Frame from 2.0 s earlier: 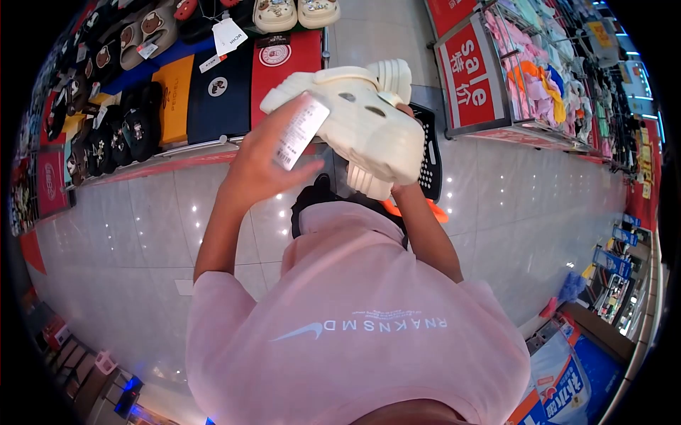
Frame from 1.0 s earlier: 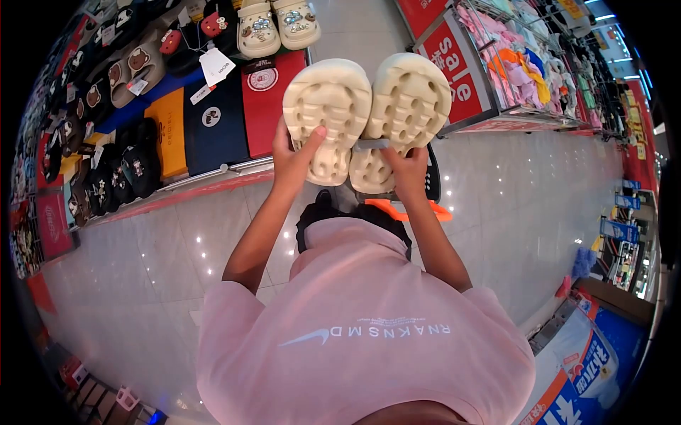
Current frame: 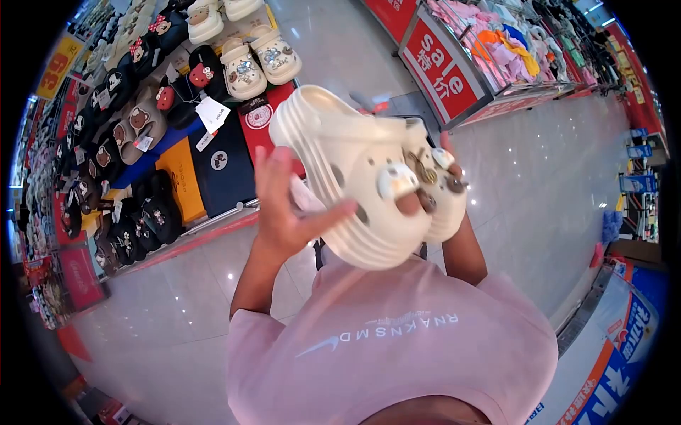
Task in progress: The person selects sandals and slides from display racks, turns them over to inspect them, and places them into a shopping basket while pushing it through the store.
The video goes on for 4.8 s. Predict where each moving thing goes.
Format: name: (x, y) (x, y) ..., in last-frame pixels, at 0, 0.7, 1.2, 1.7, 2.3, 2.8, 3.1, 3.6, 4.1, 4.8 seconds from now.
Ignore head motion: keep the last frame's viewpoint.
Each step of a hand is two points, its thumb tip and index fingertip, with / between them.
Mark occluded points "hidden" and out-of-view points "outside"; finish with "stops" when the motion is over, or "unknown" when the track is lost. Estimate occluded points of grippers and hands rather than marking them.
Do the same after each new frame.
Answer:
pair of cream clogs with brown charms: (372, 175) (379, 158) (368, 139) (393, 152) (380, 193) (407, 183) (402, 199) (397, 197) (397, 207) (397, 207)
black shopping basket with orange handle: (417, 115) (417, 115) (417, 115) (417, 115) (417, 115) (417, 115) (417, 115) (417, 115) (488, 150) (445, 255)
left hand: (338, 202)/(335, 179) (307, 155)/(323, 141) (324, 137)/(301, 111) (376, 158)/(349, 110) (387, 148)/(388, 150) (422, 155)/(411, 157) (431, 185)/(408, 176) (416, 202)/(403, 194) (434, 230)/(426, 227) (434, 256)/(419, 249)
right hand: (444, 135)/(402, 135) (436, 161)/(437, 111) (414, 144)/(428, 97) (446, 141)/(439, 124) (449, 177)/(434, 170) (456, 153)/(444, 162) (448, 163)/(437, 170) (426, 196)/(425, 196) (447, 212)/(452, 218) (439, 239)/(441, 241)

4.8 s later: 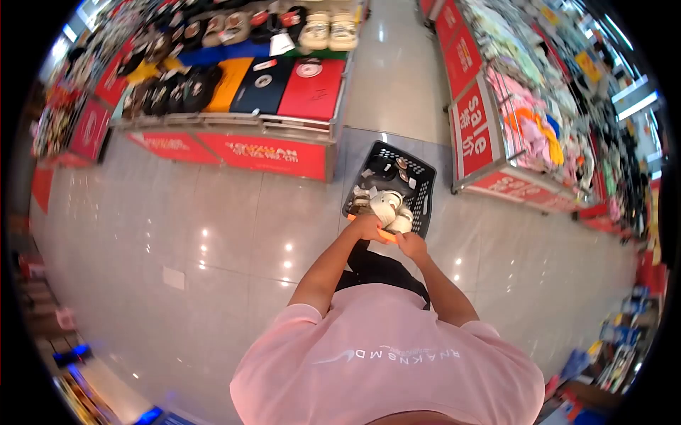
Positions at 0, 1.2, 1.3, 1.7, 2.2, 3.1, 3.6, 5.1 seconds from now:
black shopping basket with orange handle: (390, 191) (379, 261) (375, 259) (356, 258) (317, 253) (279, 232) (257, 219) (220, 211)
left hand: (386, 243)/(375, 232) (427, 291)/(422, 288) (426, 289)/(421, 284) (412, 278)/(403, 272) (378, 269)/(369, 265) (333, 250)/(329, 255) (308, 247)/(304, 248) (257, 228)/(252, 233)
right hand: (399, 232)/(400, 241) (431, 272)/(433, 265) (427, 267)/(429, 260) (404, 260)/(407, 253) (368, 246)/(374, 238) (321, 238)/(327, 228) (290, 231)/(298, 221) (260, 217)/(264, 209)

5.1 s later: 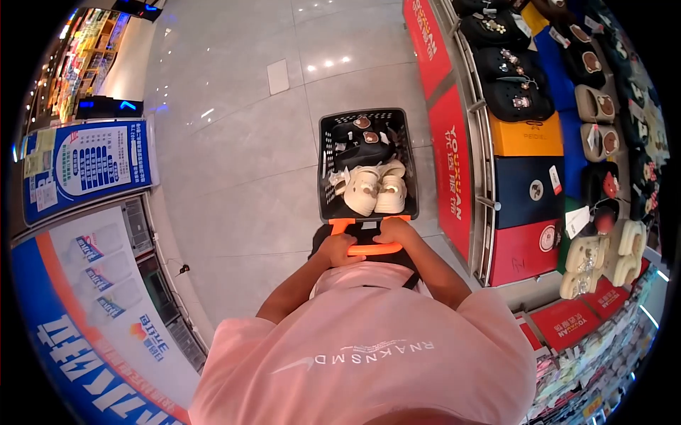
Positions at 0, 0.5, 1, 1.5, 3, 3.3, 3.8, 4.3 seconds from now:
pair of black slides with bear faces: (362, 142) (362, 142) (358, 129) (362, 127) (337, 266) (441, 322) (479, 359) (447, 313)
left hand: (363, 259)/(357, 242) (350, 156)/(337, 154) (358, 138)/(342, 132) (372, 124)/(364, 121) (327, 278)/(314, 266) (432, 350)/(432, 330) (456, 379)/(483, 365) (432, 334)/(439, 318)
right hand: (378, 242)/(387, 234) (408, 186)/(410, 188) (388, 152)/(390, 152) (390, 188)/(390, 187) (334, 269)/(332, 252) (410, 311)/(419, 300) (453, 336)/(468, 330) (433, 300)/(450, 288)

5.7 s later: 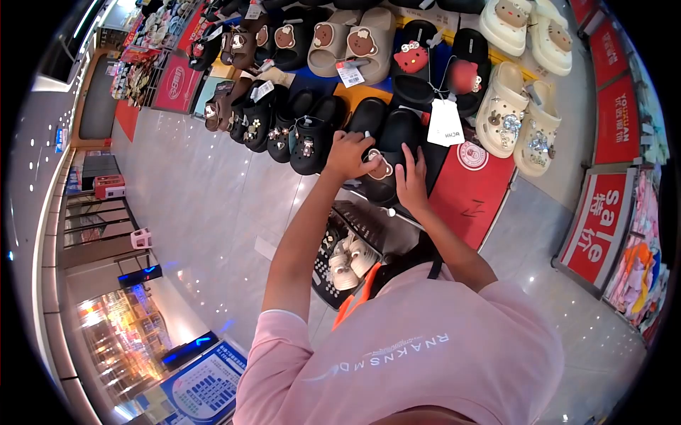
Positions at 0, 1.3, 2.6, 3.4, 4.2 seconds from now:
pair of cream clogs with brown charms: (351, 266) (351, 266) (351, 266) (351, 266) (333, 233)
black shopping basket with orange handle: (346, 260) (333, 254) (307, 228) (308, 218) (294, 208)
left hand: (380, 161)/(373, 141) (342, 318)/(341, 320) (303, 289)/(304, 289) (284, 281)/(289, 283) (278, 237)/(283, 246)
right hand: (400, 166)/(406, 146) (352, 317)/(349, 311) (308, 281)/(311, 273) (296, 274)/(296, 266) (309, 226)/(324, 219)

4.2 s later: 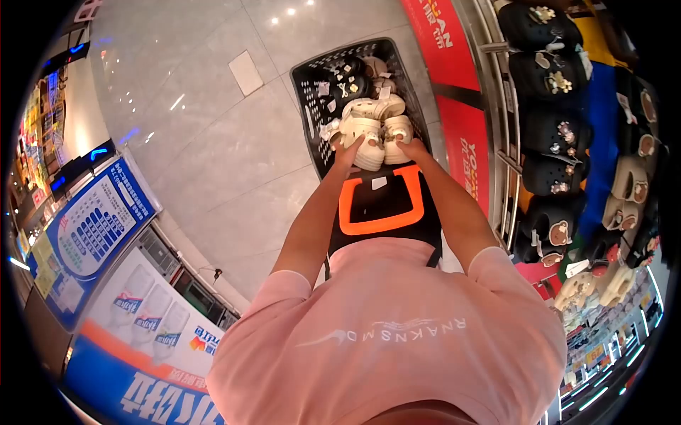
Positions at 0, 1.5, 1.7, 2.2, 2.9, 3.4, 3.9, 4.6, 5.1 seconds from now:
pair of cream clogs with brown charms: (380, 141) (394, 141) (398, 169) (477, 274) (513, 259) (527, 256) (530, 266) (536, 277) (536, 277)
black shopping basket with orange handle: (359, 112) (359, 112) (359, 112) (359, 112) (359, 112) (359, 112) (359, 112) (371, 128) (351, 108)
left hand: (364, 136)/(342, 137) (327, 179)/(343, 164) (350, 246)/(372, 210) (473, 370)/(498, 338) (530, 284)/(526, 269) (521, 284)/(538, 270) (524, 285)/(540, 270) (383, 255)/(378, 239) (377, 216)/(374, 208)
right hand: (395, 140)/(410, 142) (400, 312)/(432, 266) (404, 344)/(439, 296) (481, 354)/(489, 338) (525, 319)/(528, 305) (537, 296)/(532, 286) (534, 300)/(531, 292) (429, 293)/(443, 279) (396, 200)/(399, 198)

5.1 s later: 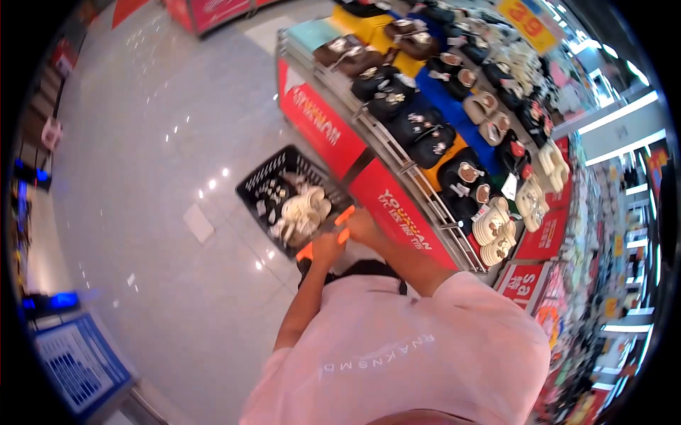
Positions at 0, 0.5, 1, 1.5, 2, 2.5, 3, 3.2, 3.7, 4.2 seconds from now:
black shopping basket with orange handle: (295, 202) (268, 179) (260, 148) (248, 128) (234, 106) (240, 92) (235, 92) stops
pair of cream strap sandals with tan insoles: (309, 218) (309, 218) (309, 218) (309, 218) (309, 218) (309, 218) (309, 218) (309, 218) (309, 218) (234, 127)
left hand: (342, 240)/(337, 239) (314, 207)/(309, 207) (285, 178)/(281, 179) (254, 158)/(251, 157) (238, 122)/(236, 122) (236, 110)/(234, 113) (228, 95)/(227, 100) (224, 116)/(218, 120) (234, 111)/(228, 115) (226, 127)/(228, 121)
right hand: (350, 229)/(351, 227) (326, 198)/(325, 195) (295, 180)/(296, 175) (268, 157)/(269, 156) (255, 128)/(258, 127) (249, 120)/(255, 121) (260, 84)/(262, 90) (259, 99)/(264, 103) (243, 120)/(252, 120) (246, 130)/(249, 125)

